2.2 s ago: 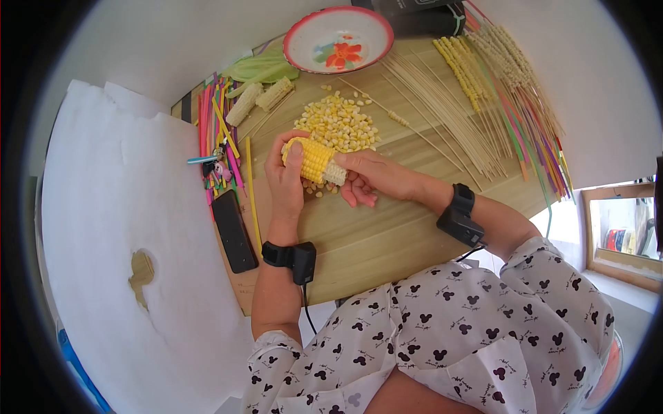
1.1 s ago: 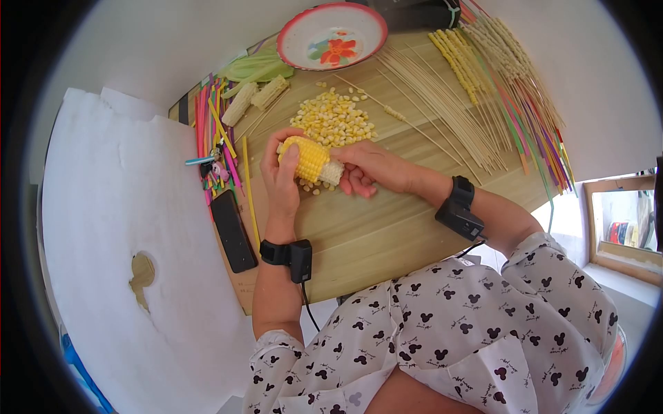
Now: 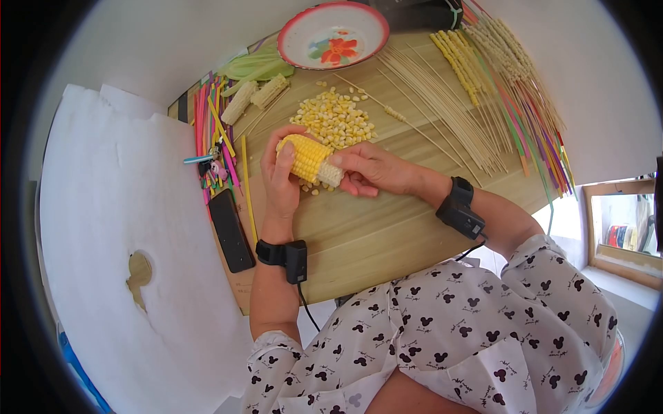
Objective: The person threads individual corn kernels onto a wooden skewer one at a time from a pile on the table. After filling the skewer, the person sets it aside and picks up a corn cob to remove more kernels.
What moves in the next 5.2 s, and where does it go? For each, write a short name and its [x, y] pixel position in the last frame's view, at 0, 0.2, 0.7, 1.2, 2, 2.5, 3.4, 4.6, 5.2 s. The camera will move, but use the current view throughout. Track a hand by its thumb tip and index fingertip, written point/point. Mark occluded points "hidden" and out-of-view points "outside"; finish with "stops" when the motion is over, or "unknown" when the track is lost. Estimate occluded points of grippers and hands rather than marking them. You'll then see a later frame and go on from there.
partly shelled yellow corn cob: [310, 160] [309, 160] [310, 167] [304, 167] [300, 164] [258, 131] stops
wooden skewer partly threaded with kernels: [399, 116] [399, 116] [399, 116] [399, 116] [399, 116] [399, 116] [402, 121] [359, 144] [361, 145]
left hand: [290, 143]/[302, 130] [291, 145]/[303, 130] [301, 146]/[307, 141] [290, 143]/[301, 138] [285, 142]/[297, 138] [256, 135]/[244, 133] [307, 148]/[304, 143] [288, 136]/[293, 129] [304, 154]/[302, 147]
right hand: [333, 157]/[344, 186] [335, 154]/[344, 185] [333, 166]/[339, 188] [334, 165]/[334, 182] [329, 157]/[323, 166] [327, 178]/[320, 169] [417, 132]/[424, 129] [376, 158]/[381, 168] [378, 163]/[389, 172]

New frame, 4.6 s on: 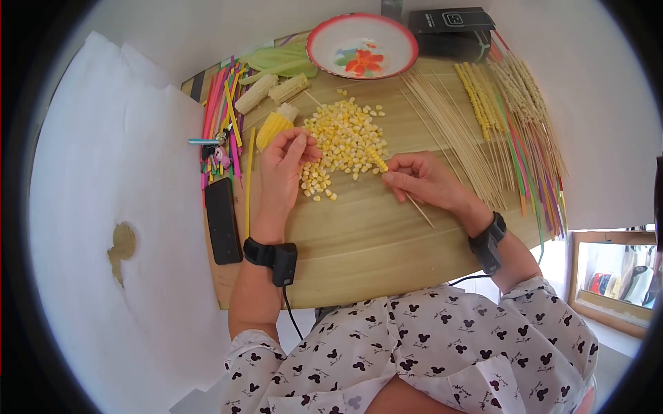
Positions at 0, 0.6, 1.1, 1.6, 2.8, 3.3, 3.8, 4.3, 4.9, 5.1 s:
wooden skewer partly threaded with kernels: [373, 158] [374, 160] [368, 174] [362, 175] [362, 177] [364, 175] [365, 177] [365, 179] [370, 173] [372, 174]
left hand: [302, 136]/[308, 131] [315, 158]/[313, 150] [297, 137]/[296, 128] [277, 134]/[275, 122] [282, 137]/[278, 125] [271, 132]/[278, 124] [266, 131]/[279, 124] [273, 133]/[283, 127] [349, 162]/[354, 157] [353, 164]/[357, 160]
right hand: [386, 175]/[389, 186] [387, 181]/[396, 191] [386, 191]/[397, 202] [383, 196]/[392, 205] [384, 196]/[387, 197] [385, 194]/[389, 199] [386, 197]/[389, 203] [385, 198]/[389, 204] [384, 192]/[390, 200] [385, 192]/[391, 200]

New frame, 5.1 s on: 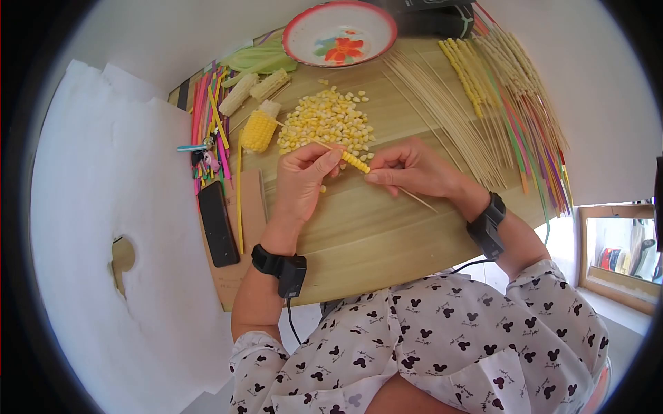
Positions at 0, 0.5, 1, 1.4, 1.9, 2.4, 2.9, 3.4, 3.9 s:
wooden skewer partly threaded with kernels: [354, 161] [363, 145] [363, 147] [361, 146] [352, 161] stops
left hand: [335, 154]/[340, 149] [308, 142]/[306, 134] [322, 154]/[319, 146] [314, 147]/[311, 143] [268, 131]/[266, 121] [264, 133]/[259, 120] [265, 136]/[262, 123] [268, 136]/[267, 123] [269, 135]/[261, 128]
right hand: [371, 179]/[379, 187] [373, 159]/[379, 172] [373, 162]/[382, 175] [372, 164]/[381, 176] [371, 178]/[380, 187] stops

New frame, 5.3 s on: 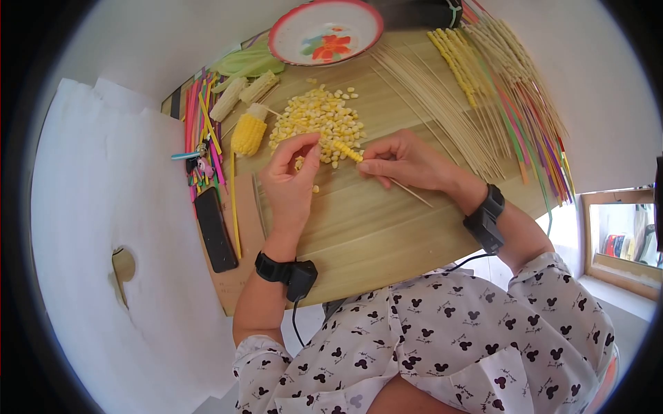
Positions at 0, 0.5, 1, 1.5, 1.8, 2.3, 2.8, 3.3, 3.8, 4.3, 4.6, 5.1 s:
wooden skewer partly threaded with kernels: [349, 152] [351, 150] [357, 141] [355, 144] [355, 145] [349, 154] [343, 163] [344, 164] [344, 164] [347, 162] [349, 156] [350, 153]
left hand: [318, 151]/[316, 137] [324, 153]/[325, 139] [307, 151]/[306, 139] [311, 152]/[308, 144] [306, 149]/[304, 144] [273, 136]/[272, 126] [251, 136]/[246, 125] [251, 137]/[245, 128] [255, 138]/[248, 130] [267, 140]/[262, 128] [295, 145]/[293, 134] [324, 153]/[325, 139]
right hand: [362, 169]/[372, 179] [363, 165]/[372, 175] [366, 155]/[372, 165] [364, 159]/[372, 170] [364, 159]/[373, 170] [363, 169]/[374, 179] [362, 179]/[372, 187] unknown

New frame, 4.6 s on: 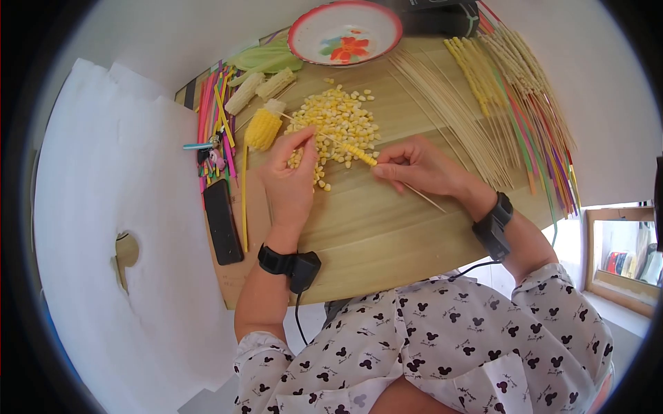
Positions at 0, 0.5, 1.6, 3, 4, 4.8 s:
left hand: [311, 142]/[310, 131] [339, 152]/[341, 138] [310, 144]/[307, 138] [266, 130]/[260, 122] stops

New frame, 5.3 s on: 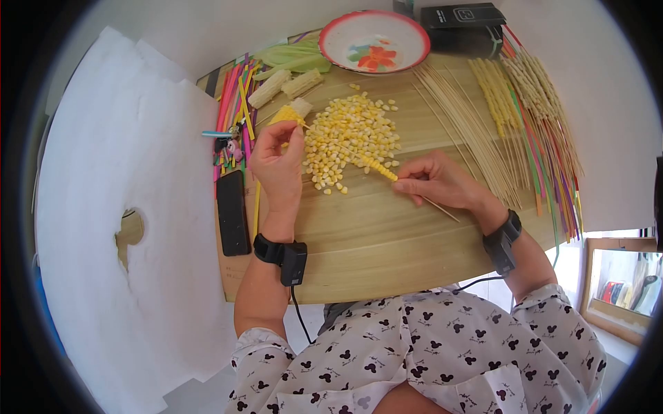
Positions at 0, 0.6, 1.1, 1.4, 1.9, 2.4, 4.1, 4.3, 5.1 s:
wooden skewer partly threaded with kernels: [380, 169] [386, 162] [388, 161] [396, 152] [394, 157] [393, 157] [381, 168] stops
left hand: [300, 130]/[293, 122] [355, 153]/[352, 145] [355, 155]/[356, 144] [333, 142]/[332, 136] [350, 160]/[347, 153] [348, 155]/[346, 150] [292, 127]/[288, 117] [291, 127]/[287, 117] [296, 131]/[294, 120]
right hand: [397, 187]/[407, 197] [399, 180]/[406, 191] [398, 177]/[404, 188] [401, 166]/[405, 177] [401, 171]/[405, 181] [400, 172]/[405, 183] [396, 186]/[402, 194] stops

